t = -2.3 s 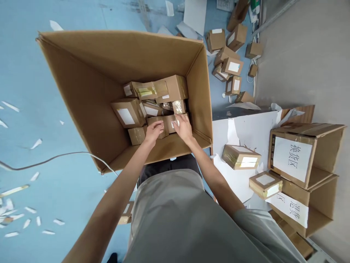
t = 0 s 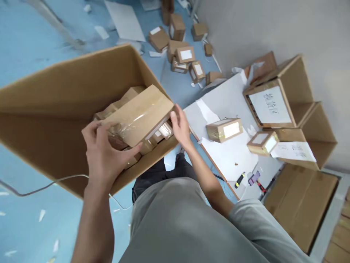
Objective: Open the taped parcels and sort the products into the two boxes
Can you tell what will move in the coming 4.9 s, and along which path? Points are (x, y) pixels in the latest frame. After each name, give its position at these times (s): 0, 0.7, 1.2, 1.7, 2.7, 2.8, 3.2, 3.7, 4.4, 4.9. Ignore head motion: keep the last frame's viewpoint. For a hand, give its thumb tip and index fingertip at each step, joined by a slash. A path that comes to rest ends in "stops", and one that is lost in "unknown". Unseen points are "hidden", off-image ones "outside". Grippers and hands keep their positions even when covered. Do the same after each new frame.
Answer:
taped cardboard parcel with long white labels: (224, 130) (224, 130) (224, 127) (224, 130) (249, 123) (250, 122) (250, 122) (234, 146) (226, 153) (233, 157)
taped cardboard parcel with plain top: (139, 117) (245, 145) (229, 140) (237, 143) (260, 135) stops
right hand: (168, 114)/(172, 104) (259, 144)/(256, 141) (235, 146)/(237, 143) (230, 149)/(233, 145) (256, 144)/(261, 146) (256, 143)/(261, 145) (253, 142)/(260, 144) (254, 143)/(260, 145) (234, 167)/(234, 161) (242, 167)/(238, 167)

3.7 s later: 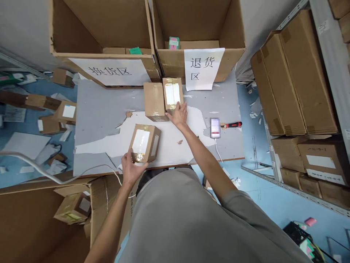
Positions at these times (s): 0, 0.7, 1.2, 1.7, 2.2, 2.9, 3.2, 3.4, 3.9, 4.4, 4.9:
taped cardboard parcel with long white labels: (145, 143) (159, 149) (163, 148) (165, 148) (164, 146) (165, 152) (168, 153) (176, 152) (166, 153) (155, 155) (154, 154)
right hand: (165, 112)/(178, 102) (177, 152)/(175, 144) (178, 146)/(179, 147) (183, 153)/(182, 151) (180, 148)/(182, 150) (180, 146)/(183, 148) (185, 146)/(187, 148) (196, 144)/(195, 147) (186, 148)/(185, 149) (162, 154)/(164, 157) (163, 152)/(164, 154)

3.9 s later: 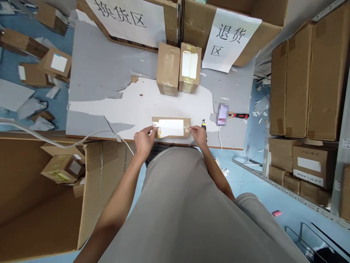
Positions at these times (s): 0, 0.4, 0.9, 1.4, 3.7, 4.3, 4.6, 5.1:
taped cardboard parcel with long white labels: (171, 128) (160, 127) (159, 126) (170, 131) (165, 122) stops
black and yellow utility knife: (203, 126) (203, 126) (203, 126) (203, 126) hidden (201, 128) (189, 126) (152, 120)
left hand: (157, 128)/(156, 127) (139, 128)/(140, 129) (141, 128)/(140, 130) (153, 135)/(153, 133) (141, 111)/(143, 110) (152, 123)/(150, 119) (151, 125)/(153, 120) (152, 124)/(154, 119)
right hand: (190, 128)/(189, 129) (167, 128)/(168, 131) (169, 126)/(169, 128) (189, 132)/(187, 134) (193, 121)/(198, 117) (202, 132)/(205, 128) unknown

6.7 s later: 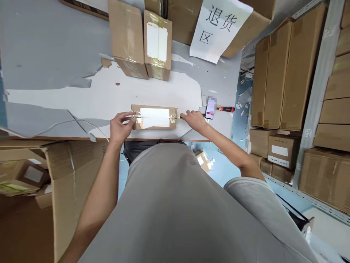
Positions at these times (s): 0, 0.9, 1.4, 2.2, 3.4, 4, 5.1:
taped cardboard parcel with long white labels: (154, 118) (156, 115) (159, 121) (158, 121) (160, 122) stops
black and yellow utility knife: (186, 117) (179, 111) (176, 117) (153, 130) (173, 123) (178, 122) (178, 123)
left hand: (135, 119)/(134, 114) (137, 124)/(132, 122) (140, 111)/(141, 112) (149, 116)/(145, 116) (147, 116)/(145, 111) (170, 121)/(173, 118) (170, 122)/(173, 118)
right hand: (186, 117)/(183, 117) (177, 112)/(174, 109) (176, 119)/(174, 107) (154, 134)/(152, 123) (175, 132)/(173, 120) (181, 127)/(178, 119) (182, 135)/(178, 129)

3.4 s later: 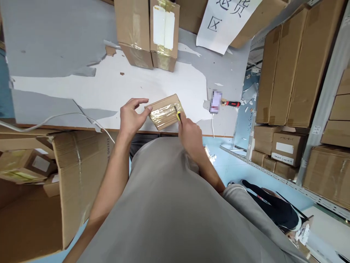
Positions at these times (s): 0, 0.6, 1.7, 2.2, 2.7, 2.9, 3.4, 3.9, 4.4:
taped cardboard parcel with long white labels: (166, 113) (164, 112) (165, 112) (152, 117) (157, 114) (169, 110) (170, 109) (170, 111) (170, 112)
black and yellow utility knife: (178, 115) (184, 113) (183, 115) (187, 109) (192, 106) (194, 105) (168, 113) (160, 112) (163, 112)
left hand: (152, 106)/(151, 101) (176, 112)/(178, 110) (176, 113)/(178, 110) (150, 119)/(154, 110) (145, 120)/(139, 110) (154, 116)/(153, 109) stops
right hand: (181, 123)/(178, 111) (186, 119)/(183, 111) (187, 127)/(183, 122) (187, 110)/(183, 109) unknown

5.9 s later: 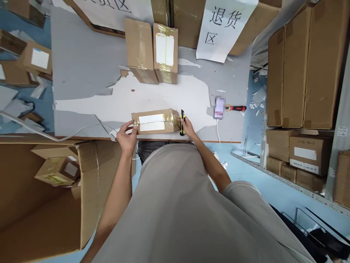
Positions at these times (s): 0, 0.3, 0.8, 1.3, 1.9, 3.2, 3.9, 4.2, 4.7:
taped cardboard parcel with long white labels: (155, 122) (170, 116) (173, 119) (174, 119) (175, 119) (171, 119) stops
black and yellow utility knife: (182, 122) (193, 114) (186, 118) (166, 126) (164, 125) (189, 122) (189, 124) (189, 127) (189, 124)
left hand: (136, 127)/(134, 121) (153, 125)/(151, 120) (160, 111)/(159, 112) (164, 112)/(160, 111) (161, 114)/(161, 112) (183, 119)/(185, 117) stops
right hand: (180, 116)/(178, 117) (192, 114)/(189, 110) (188, 120)/(183, 112) (165, 130)/(166, 120) (167, 132)/(166, 127) (191, 125)/(189, 119) (192, 131)/(189, 130) (192, 135)/(189, 133) (191, 130)/(188, 129)

